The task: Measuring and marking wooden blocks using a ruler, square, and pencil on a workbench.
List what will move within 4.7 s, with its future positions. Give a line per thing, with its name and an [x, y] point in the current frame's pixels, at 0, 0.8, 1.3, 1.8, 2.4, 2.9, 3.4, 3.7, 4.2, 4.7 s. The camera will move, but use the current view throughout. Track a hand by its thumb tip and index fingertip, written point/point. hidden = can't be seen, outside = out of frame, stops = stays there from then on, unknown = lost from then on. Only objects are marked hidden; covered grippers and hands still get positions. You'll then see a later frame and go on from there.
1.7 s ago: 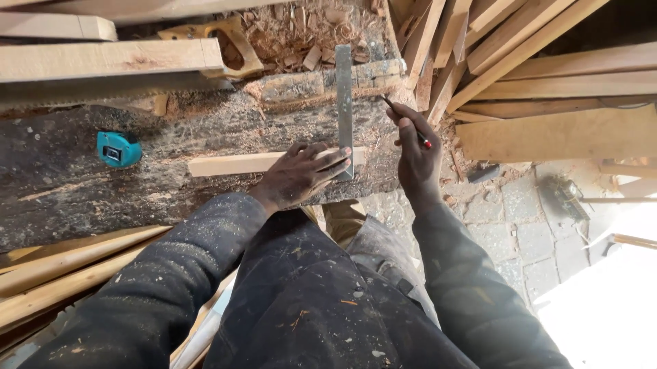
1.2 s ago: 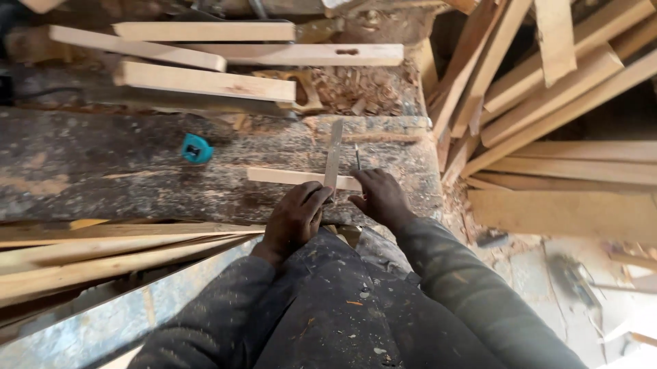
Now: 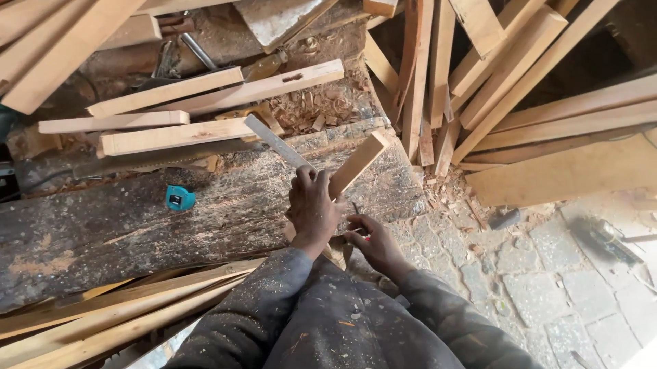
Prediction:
short pale wooden block: [337, 184] [307, 209] [309, 211] [309, 208] [308, 205] [308, 206] [308, 205] [307, 204] [298, 220] [292, 206]
metal try square: [282, 147] [322, 171] [349, 175] [354, 174] [356, 170] [356, 170] [355, 170] [356, 170] [335, 175] [335, 168]
dark pencil with red end: [358, 215] [396, 204] [435, 223] [416, 223] [385, 211] [378, 212] [380, 208] [391, 177] [358, 187] [358, 172]
left hand: [339, 199]/[329, 182] [333, 228]/[344, 201] [340, 229]/[355, 216] [338, 225]/[358, 212] [343, 221]/[360, 211] [343, 221]/[360, 209] [343, 221]/[361, 209] [342, 217]/[361, 207] [323, 231]/[340, 216] [323, 223]/[342, 206]
right hand: [344, 234]/[348, 219] [381, 218]/[384, 205] [423, 231]/[424, 219] [408, 225]/[407, 214] [378, 217]/[381, 202] [374, 220]/[375, 205] [377, 207]/[373, 215] [385, 176]/[384, 171] [358, 209]/[354, 199] [352, 192]/[352, 186]

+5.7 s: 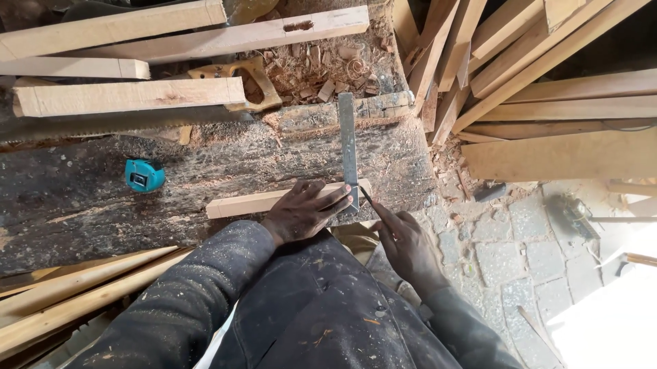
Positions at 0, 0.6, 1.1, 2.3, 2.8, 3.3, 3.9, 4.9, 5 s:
short pale wooden block: [288, 199] [286, 200] [284, 192] [282, 184] [284, 184] [277, 188] [274, 183] stops
metal try square: [349, 152] [345, 152] [333, 148] [341, 137] [342, 137] [341, 142] [336, 137] stops
dark pencil with red end: [376, 210] [390, 158] [363, 152] [370, 192] [375, 172] [354, 156] [357, 153] [367, 197] [369, 198]
left hand: [329, 213]/[351, 201] [323, 215]/[348, 202] [310, 217]/[341, 200] [322, 200]/[347, 186] [321, 201]/[346, 187] [316, 203]/[347, 191] [304, 198]/[338, 189] [316, 202]/[341, 190] [316, 202]/[339, 190]
right hand: [378, 227]/[374, 204] [390, 167]/[377, 152] [362, 182]/[356, 168] [366, 202]/[363, 182] [373, 158]/[367, 163] [358, 189]/[351, 175] [353, 178]/[351, 170] [364, 209]/[362, 189] [369, 213]/[366, 195]

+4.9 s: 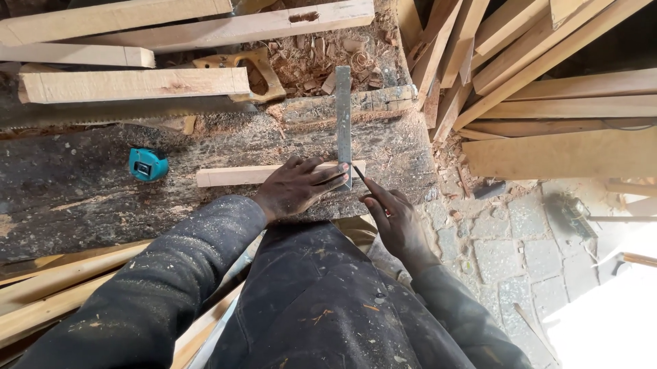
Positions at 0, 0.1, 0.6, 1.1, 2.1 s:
metal try square: [344, 128] [344, 127] [343, 129] [344, 129] [326, 129]
dark pencil with red end: [370, 189] [371, 190] [368, 172] [376, 164] [364, 126]
left hand: [319, 194]/[344, 182] [319, 194]/[343, 182] [320, 192]/[344, 182] [321, 193]/[344, 182] [302, 193]/[331, 179]
right hand: [367, 201]/[365, 181] [372, 204]/[368, 187] [363, 166]/[360, 172] [372, 165]/[368, 158] [359, 159]/[356, 151]

